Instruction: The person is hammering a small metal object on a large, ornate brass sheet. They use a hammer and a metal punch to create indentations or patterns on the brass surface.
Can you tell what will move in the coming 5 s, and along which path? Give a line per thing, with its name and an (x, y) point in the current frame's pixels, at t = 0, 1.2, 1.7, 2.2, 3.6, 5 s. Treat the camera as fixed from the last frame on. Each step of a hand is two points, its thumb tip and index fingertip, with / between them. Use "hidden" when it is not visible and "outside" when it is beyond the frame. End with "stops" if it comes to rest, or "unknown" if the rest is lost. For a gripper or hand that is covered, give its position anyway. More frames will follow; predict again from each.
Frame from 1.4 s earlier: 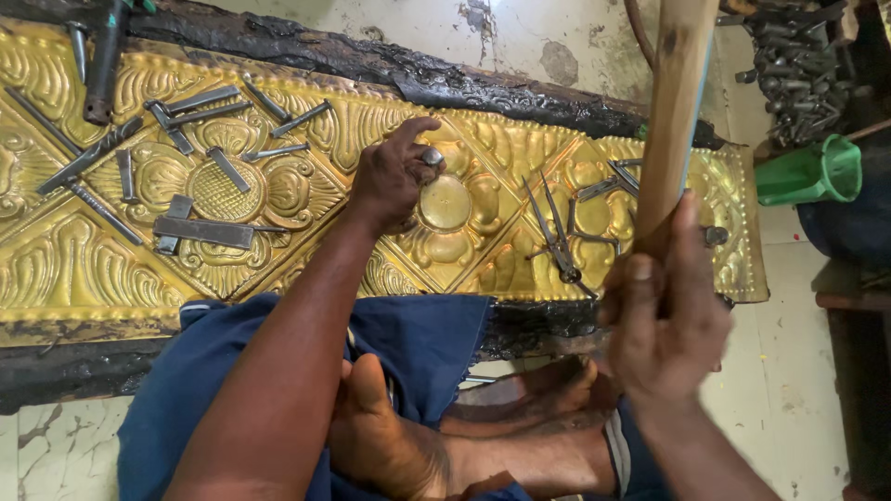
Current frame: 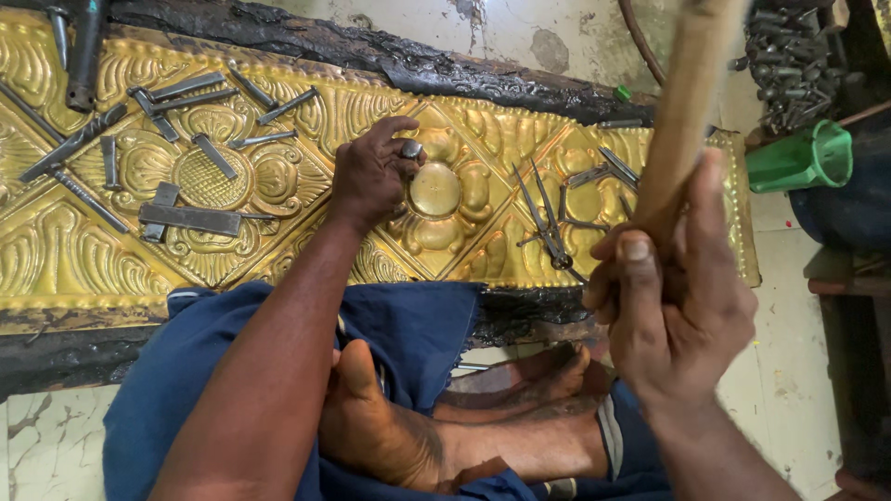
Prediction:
wooden-handled hammer with blue stripe: (685, 118) (494, 196) (537, 163) (575, 167) (566, 209) (505, 184)
steel punch: (409, 153) (410, 160) (411, 151) (414, 162) (438, 145) (433, 144)
left hand: (403, 159)/(418, 123) (414, 155)/(414, 118) (411, 159)/(415, 120) (412, 162)/(415, 123) (441, 151)/(459, 127) (438, 151)/(445, 111)
right hand: (639, 229)/(695, 164) (519, 260)/(520, 198) (548, 257)/(558, 204) (557, 282)/(581, 235) (576, 288)/(592, 238) (554, 263)/(547, 214)

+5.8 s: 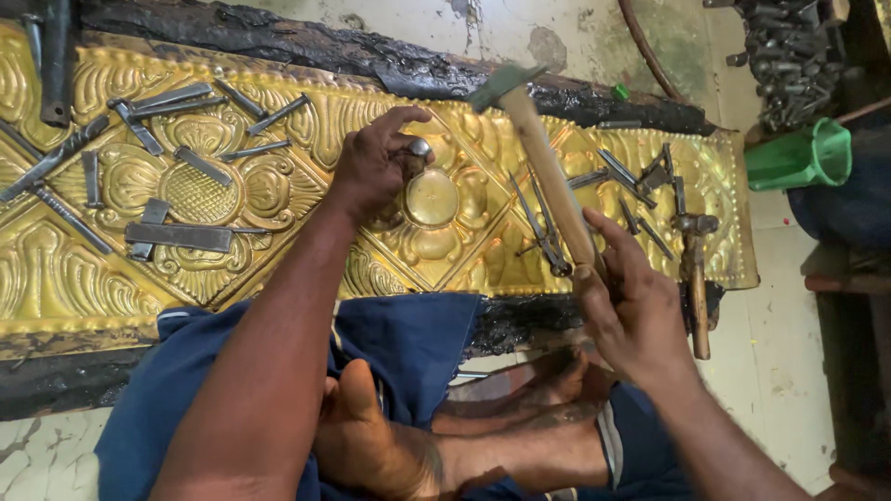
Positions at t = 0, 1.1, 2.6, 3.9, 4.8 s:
wooden-handled hammer with blue stripe: (554, 188) (756, 100) (598, 188) (473, 333) (530, 244)
steel punch: (416, 152) (411, 155) (428, 153) (427, 231) (412, 141)
left hand: (421, 158)/(429, 120) (411, 163)/(421, 120) (439, 160)/(440, 122) (427, 237)/(434, 223) (409, 146)/(412, 136)
right hand: (585, 272)/(597, 208) (742, 209)/(793, 136) (606, 271)/(632, 210) (493, 385)/(490, 363) (538, 306)/(544, 268)

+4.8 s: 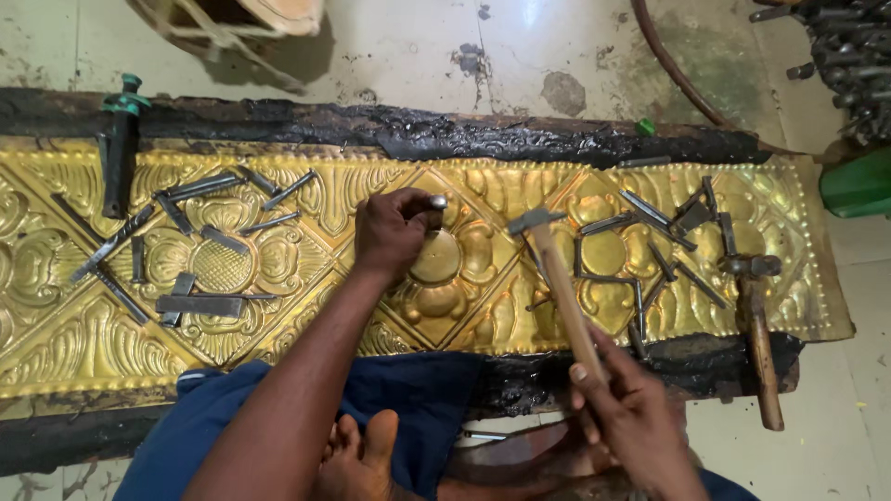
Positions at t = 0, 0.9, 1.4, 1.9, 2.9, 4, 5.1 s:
wooden-handled hammer with blue stripe: (565, 299) (519, 250) (620, 223) (535, 255) (653, 232) (511, 269) (575, 273)
steel punch: (436, 206) (442, 204) (450, 211) (448, 217) (459, 215) (430, 208) (456, 219)
left hand: (433, 211)/(436, 201) (440, 215)/(445, 203) (445, 217)/(450, 205) (441, 218)/(451, 207) (445, 217)/(454, 206) (435, 217)/(436, 203) (435, 226)/(457, 211)
right hand: (575, 369)/(585, 323) (601, 313)/(597, 259) (638, 312)/(660, 251) (589, 319)/(601, 276) (613, 349)/(648, 305) (555, 330)/(553, 278) (582, 359)/(607, 300)

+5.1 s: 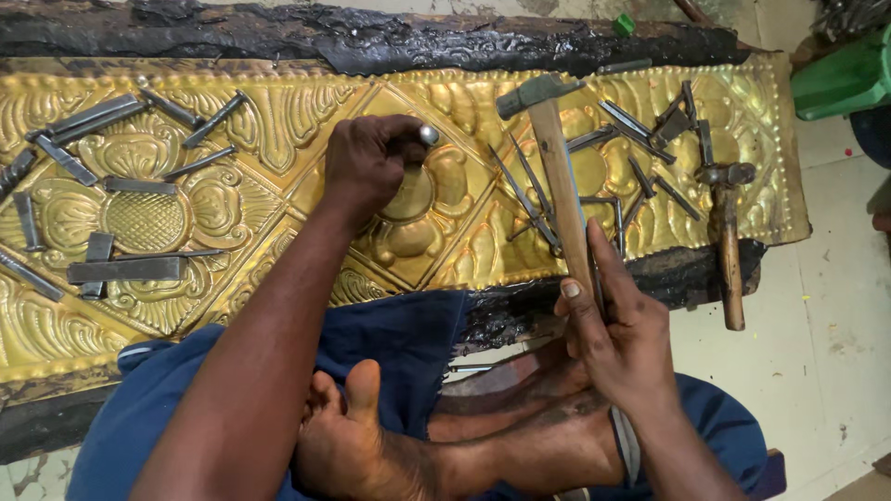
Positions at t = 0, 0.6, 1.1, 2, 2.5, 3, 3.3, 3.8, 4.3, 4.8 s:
wooden-handled hammer with blue stripe: (564, 195) (502, 214) (758, 191) (532, 188) (505, 200) (510, 210) (692, 219) (505, 217) (594, 230) (525, 224)
steel punch: (425, 138) (421, 137) (426, 142) (417, 129) (421, 140) (428, 144) (431, 146) (428, 152) (423, 121) (394, 140)
left hand: (400, 147)/(425, 128) (396, 142)/(423, 123) (397, 149)/(424, 127) (409, 140)/(419, 123) (398, 150)/(421, 132) (397, 151)/(427, 132) (399, 156)/(428, 137) (409, 155)/(429, 139) (415, 140)/(425, 124) (405, 158)/(401, 122)
right hand: (570, 287)/(597, 223) (529, 308)/(541, 248) (705, 286)/(775, 231) (566, 270)/(574, 211) (565, 271)/(580, 230) (538, 283)/(548, 235) (624, 289)/(670, 245) (543, 301)/(549, 271) (551, 325)/(584, 286) (522, 292)/(527, 260)

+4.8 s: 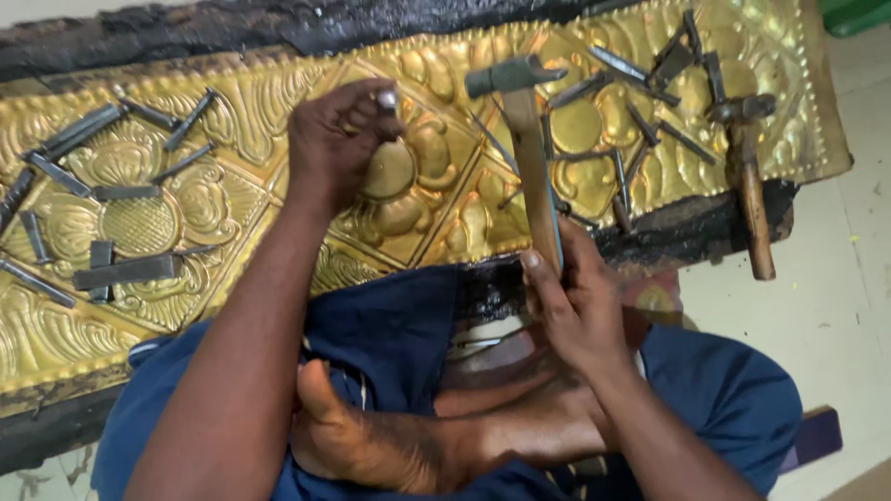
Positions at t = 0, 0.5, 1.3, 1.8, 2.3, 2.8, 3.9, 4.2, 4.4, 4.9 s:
wooden-handled hammer with blue stripe: (535, 181) (543, 188) (490, 195) (497, 182) (532, 170) (544, 181) (529, 150) (650, 133) (491, 196) (487, 182)
steel punch: (387, 106) (400, 117) (400, 127) (401, 127) (394, 121) (384, 132) (381, 135) (385, 136) (388, 140) (386, 145)
left hand: (402, 123)/(392, 85) (401, 126)/(412, 98) (390, 127)/(399, 84) (387, 135)/(399, 89) (378, 130)/(392, 83) (383, 141)/(394, 108) (365, 138)/(374, 94) (375, 132)/(379, 100) (375, 133)/(383, 102) (364, 143)/(374, 109)
right hand: (534, 256)/(540, 220) (554, 255)/(563, 205) (517, 248)/(520, 201) (530, 247)/(533, 201) (551, 253)/(565, 203) (557, 254)/(568, 201) (560, 229)/(569, 176) (632, 214)/(672, 161) (539, 243)/(564, 188) (518, 255)/(522, 216)

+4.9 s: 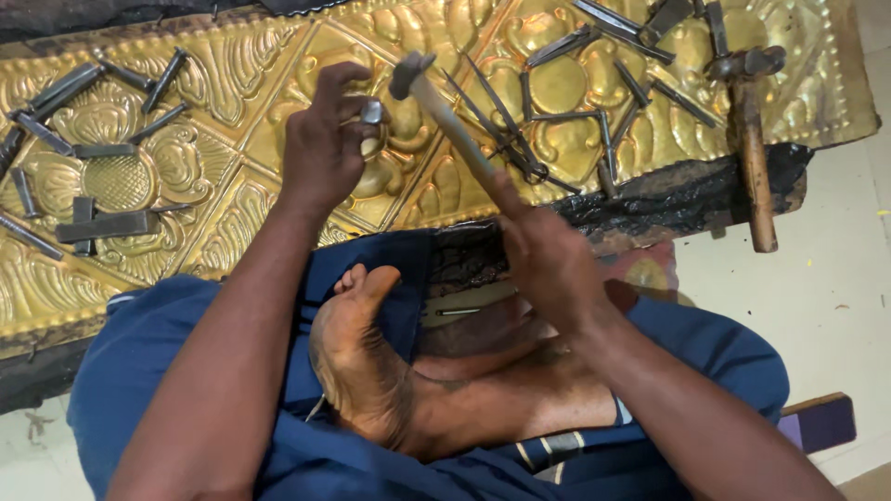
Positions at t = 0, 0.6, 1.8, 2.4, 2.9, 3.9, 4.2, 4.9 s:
wooden-handled hammer with blue stripe: (469, 149) (486, 258) (494, 164) (515, 66) (588, 60) (432, 151) (432, 161) (441, 164)
steel punch: (372, 114) (296, 123) (360, 88) (358, 91) (364, 100) (360, 111) (366, 116) (368, 112)
left hand: (351, 113)/(357, 76) (306, 124)/(294, 84) (364, 101)/(370, 75) (350, 106)/(355, 62) (358, 105)/(351, 69) (357, 105)/(345, 75) (365, 111)/(354, 79) (367, 119)/(362, 86)
right hand: (503, 225)/(504, 184) (500, 291)/(492, 255) (515, 261)/(528, 195) (519, 222)/(532, 135) (549, 231)/(569, 156) (500, 225)/(480, 176) (514, 240)/(499, 183) (520, 240)/(501, 191)

